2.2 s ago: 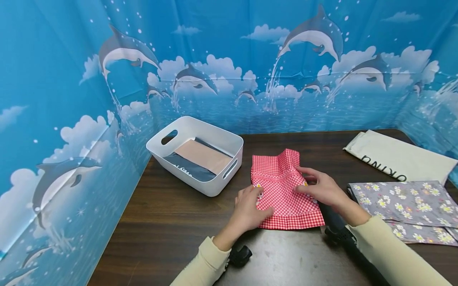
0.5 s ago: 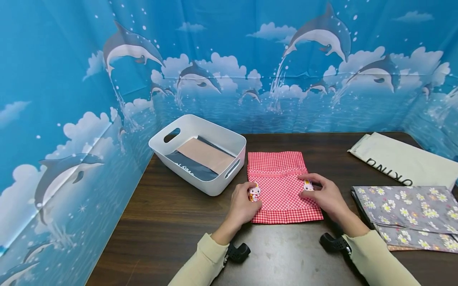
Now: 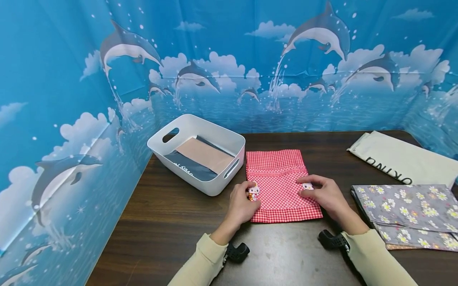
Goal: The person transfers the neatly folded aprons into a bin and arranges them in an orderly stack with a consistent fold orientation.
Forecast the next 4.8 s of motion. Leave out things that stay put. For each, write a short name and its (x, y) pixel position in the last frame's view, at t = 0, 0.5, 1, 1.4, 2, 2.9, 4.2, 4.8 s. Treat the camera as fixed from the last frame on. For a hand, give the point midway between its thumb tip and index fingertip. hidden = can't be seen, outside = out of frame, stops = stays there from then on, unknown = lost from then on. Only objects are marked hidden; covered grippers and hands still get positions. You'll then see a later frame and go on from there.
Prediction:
red gingham apron: (280, 186) (281, 185) (283, 186) (283, 185) (283, 185) (284, 173) (275, 164) (271, 160)
left hand: (251, 194) (252, 192) (254, 194) (255, 194) (254, 191) (253, 180) (245, 171) (241, 169)
right hand: (292, 186) (293, 184) (296, 187) (295, 190) (297, 194) (304, 185) (301, 174) (297, 172)

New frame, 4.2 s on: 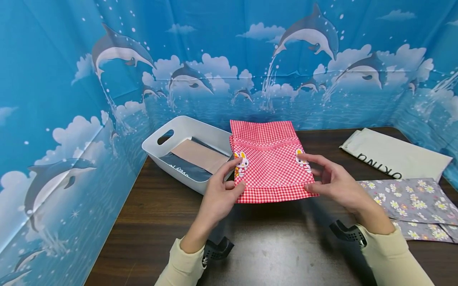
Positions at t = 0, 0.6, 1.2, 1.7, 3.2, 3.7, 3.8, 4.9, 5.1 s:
red gingham apron: (269, 162) (265, 158) (253, 154) (235, 151) (220, 156) (211, 156) (210, 156) (193, 149) (191, 148)
left hand: (239, 170) (235, 168) (224, 165) (213, 162) (194, 159) (186, 158) (185, 158) (167, 155) (165, 155)
right hand: (294, 171) (290, 170) (278, 162) (262, 153) (250, 159) (245, 155) (243, 154) (215, 139) (213, 139)

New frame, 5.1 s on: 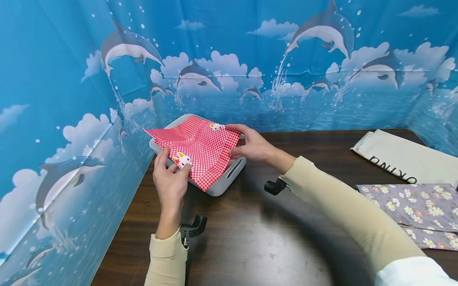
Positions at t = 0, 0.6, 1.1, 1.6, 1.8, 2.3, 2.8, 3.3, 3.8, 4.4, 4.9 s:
red gingham apron: (199, 148) (194, 144) (191, 144) (190, 144) (190, 144) (189, 143) (189, 145) (195, 145) (195, 143) (206, 154) (206, 154)
left hand: (173, 154) (169, 155) (167, 155) (166, 156) (166, 156) (164, 157) (166, 158) (168, 154) (168, 154) (173, 156) (183, 155)
right hand: (221, 139) (222, 136) (218, 136) (218, 134) (219, 135) (217, 133) (217, 131) (221, 132) (221, 133) (226, 132) (237, 133)

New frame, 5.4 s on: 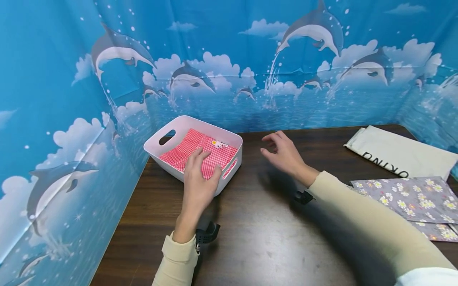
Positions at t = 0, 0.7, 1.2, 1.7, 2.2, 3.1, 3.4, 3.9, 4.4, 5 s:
grey daisy-print apron: (411, 205) (411, 205) (411, 205) (411, 205) (411, 205) (413, 209) (412, 207) (402, 209) (374, 206) (330, 196)
left hand: (209, 159) (245, 172) (258, 182) (258, 183) (265, 190) (264, 190) (264, 190) (265, 192) (269, 196) (275, 202)
right hand: (256, 145) (285, 151) (298, 152) (313, 156) (337, 161) (394, 181) (392, 185) (373, 185) (342, 182) (298, 181)

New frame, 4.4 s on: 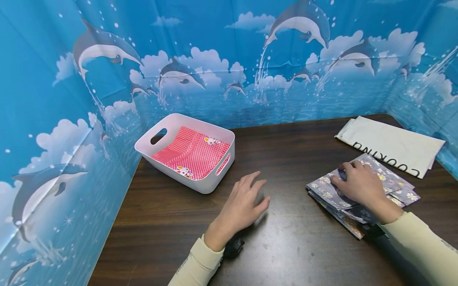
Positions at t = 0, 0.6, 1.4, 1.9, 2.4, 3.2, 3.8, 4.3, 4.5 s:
grey daisy-print apron: (363, 194) (321, 187) (302, 186) (300, 188) (299, 188) (291, 182) (291, 182) (277, 178) (276, 179)
left hand: (262, 190) (269, 196) (271, 203) (286, 214) (286, 217) (273, 200) (264, 194) (256, 191) (255, 191)
right hand: (333, 173) (291, 174) (271, 178) (296, 170) (299, 170) (311, 163) (305, 171) (287, 167) (286, 166)

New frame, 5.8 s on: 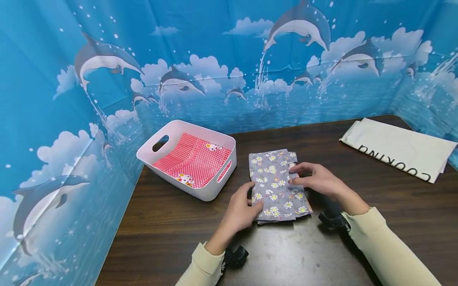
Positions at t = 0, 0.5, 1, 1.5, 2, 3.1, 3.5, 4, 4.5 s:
grey daisy-print apron: (277, 185) (277, 186) (277, 186) (277, 187) (276, 187) (271, 171) (267, 169) stops
left hand: (253, 190) (252, 196) (254, 197) (254, 197) (254, 196) (244, 180) (241, 179) (239, 179) (237, 178)
right hand: (283, 176) (279, 182) (279, 181) (280, 190) (282, 190) (282, 177) (281, 175) stops

